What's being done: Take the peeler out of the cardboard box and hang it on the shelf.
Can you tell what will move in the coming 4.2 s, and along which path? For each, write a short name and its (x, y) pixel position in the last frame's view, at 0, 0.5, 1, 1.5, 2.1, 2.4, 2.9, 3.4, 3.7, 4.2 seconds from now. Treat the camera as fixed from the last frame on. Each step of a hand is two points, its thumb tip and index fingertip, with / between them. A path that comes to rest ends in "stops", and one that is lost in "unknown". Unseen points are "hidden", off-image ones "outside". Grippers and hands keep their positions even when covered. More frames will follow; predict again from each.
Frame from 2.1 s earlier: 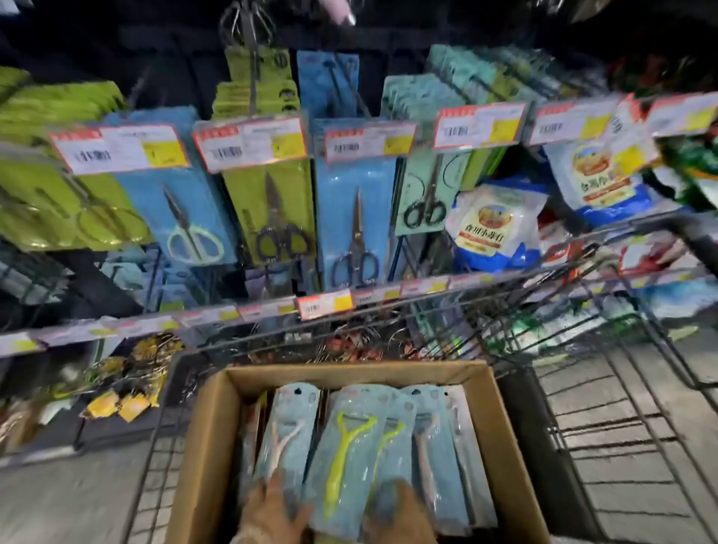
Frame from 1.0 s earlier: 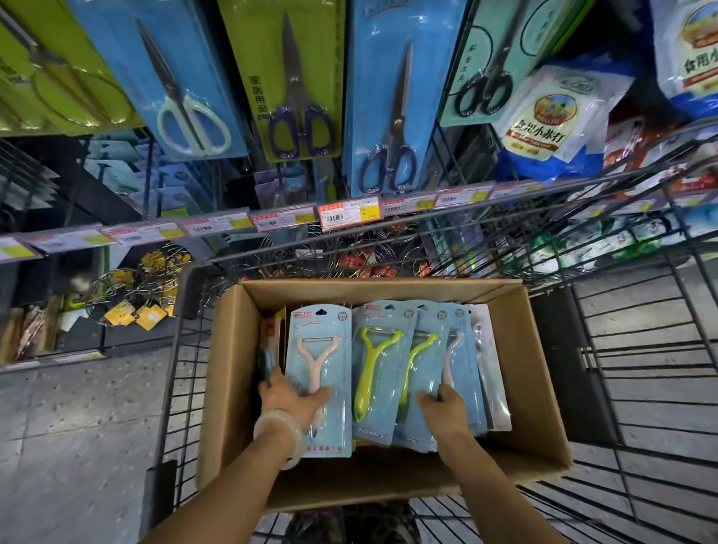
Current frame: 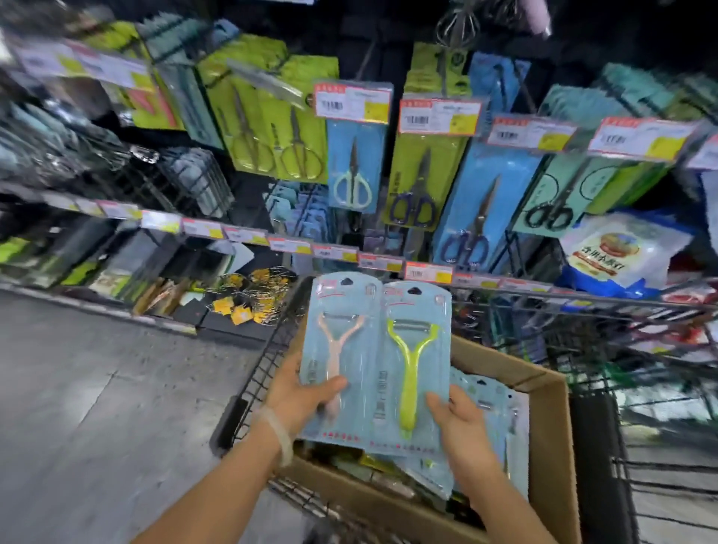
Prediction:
pink peeler in blue pack: (339, 357) (80, 353) outside outside outside outside outside outside outside outside
green peeler in blue pack: (412, 368) (167, 329) outside outside outside outside outside outside outside hidden
left hand: (343, 385)/(332, 371) (93, 377)/(55, 369) outside outside outside outside outside outside outside outside
right hand: (426, 394)/(418, 383) (217, 349)/(213, 341) outside outside outside outside outside outside outside outside

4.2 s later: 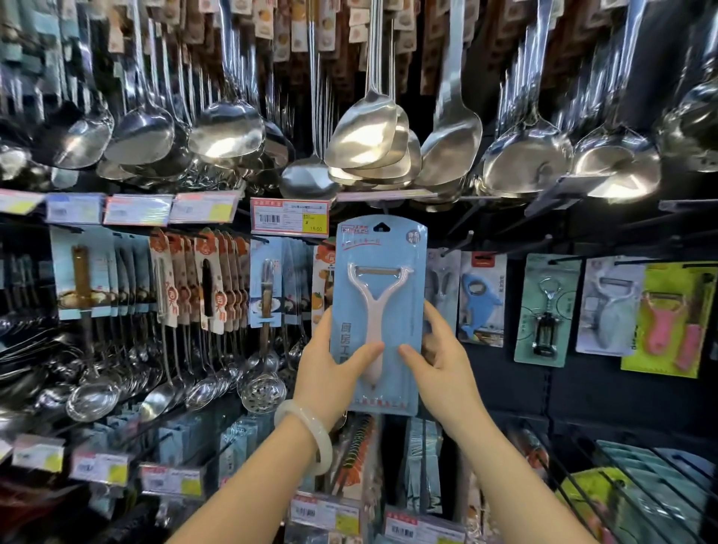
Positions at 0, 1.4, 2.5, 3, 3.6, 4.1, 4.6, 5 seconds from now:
pink peeler in blue pack: (377, 314) (384, 298) stops
left hand: (377, 341)/(362, 304) (481, 473)/(459, 411) unknown
right hand: (401, 344)/(413, 295) (520, 499)/(512, 428) unknown

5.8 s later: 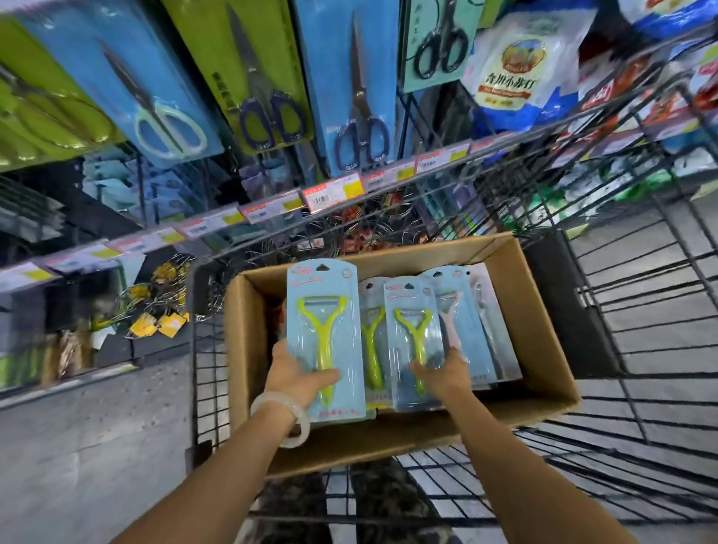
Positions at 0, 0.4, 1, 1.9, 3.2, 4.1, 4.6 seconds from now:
green peeler in blue pack: (325, 340) (310, 337) (66, 438) hidden hidden hidden hidden
green peeler in blue pack: (414, 342) (415, 337) (186, 370) outside hidden hidden hidden
left hand: (341, 375)/(306, 343) (327, 374)/(292, 338) (107, 485)/(37, 455) unknown
right hand: (402, 366)/(441, 353) (395, 367)/(433, 353) (159, 443)/(208, 358) outside unknown

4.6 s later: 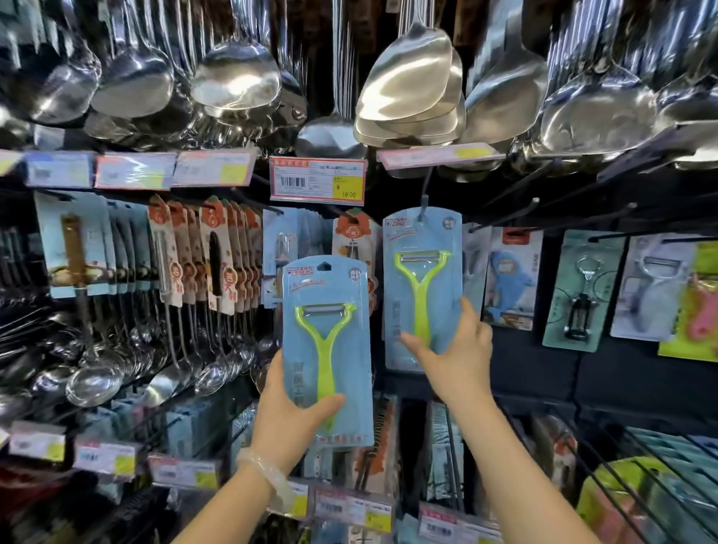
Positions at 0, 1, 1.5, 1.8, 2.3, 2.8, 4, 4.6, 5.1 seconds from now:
green peeler in blue pack: (325, 350) (418, 291) (416, 291) (411, 278) stops
left hand: (344, 395)/(301, 342) (429, 353)/(394, 283) (429, 339)/(386, 306) (416, 370)/(365, 312) outside/(608, 504) unknown
right hand: (402, 331)/(459, 294) (428, 327)/(463, 270) (421, 311)/(448, 274) (427, 344)/(458, 307) outside unknown

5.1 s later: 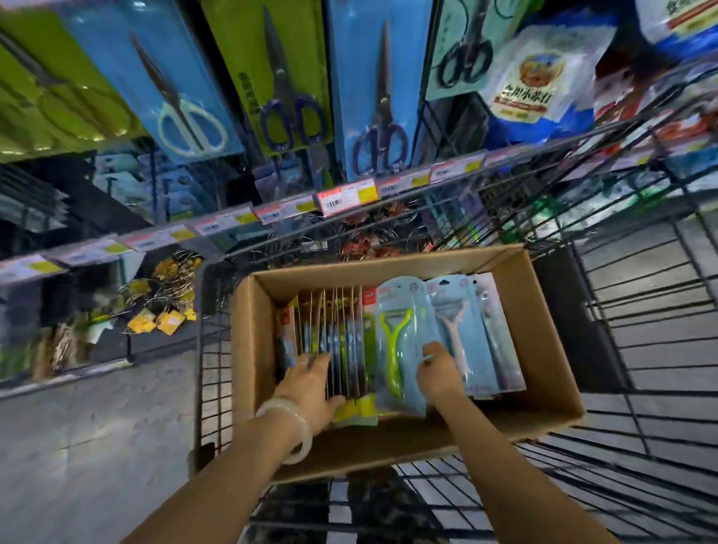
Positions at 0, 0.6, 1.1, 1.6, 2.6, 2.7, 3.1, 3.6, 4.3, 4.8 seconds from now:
green peeler in blue pack: (399, 345) (341, 352) (315, 354) (290, 350) outside outside outside hidden hidden hidden
green peeler in blue pack: (415, 342) (414, 341) (410, 344) (409, 331) outside outside outside hidden hidden hidden
left hand: (344, 388)/(327, 344) (362, 387)/(327, 357) (333, 389)/(301, 363) (311, 391)/(271, 356) outside outside unknown
right hand: (429, 367)/(422, 355) (413, 363)/(429, 341) (415, 360)/(432, 347) (429, 355)/(423, 335) outside outside outside unknown

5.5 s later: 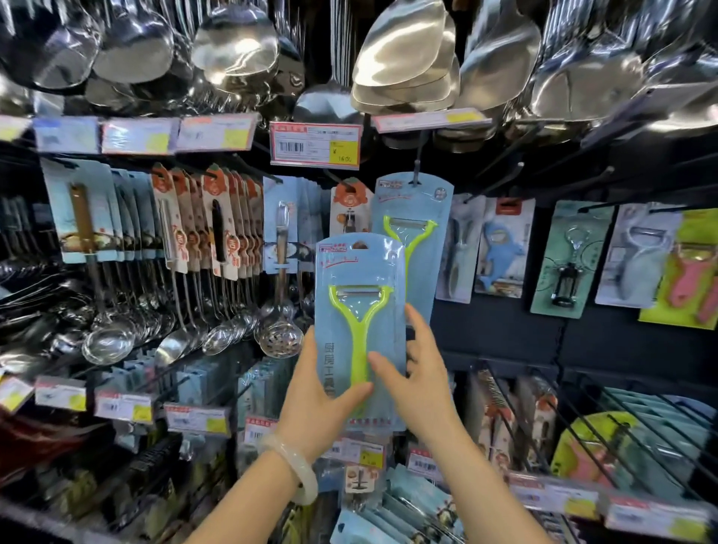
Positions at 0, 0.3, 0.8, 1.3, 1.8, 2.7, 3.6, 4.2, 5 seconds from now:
green peeler in blue pack: (359, 332) (402, 275) (408, 256) (411, 259) (414, 244) (414, 263) (410, 247) hidden hidden
left hand: (375, 380)/(341, 321) (413, 335)/(374, 266) (416, 313)/(385, 251) (421, 305)/(395, 264) (429, 303)/(378, 241) (430, 309)/(375, 252) (490, 460)/(475, 401) outside unknown
right hand: (366, 353)/(399, 300) (411, 305)/(453, 254) (418, 281)/(455, 231) (419, 272)/(453, 231) (425, 277)/(462, 226) (442, 260)/(453, 240) (516, 448)/(521, 407) outside unknown

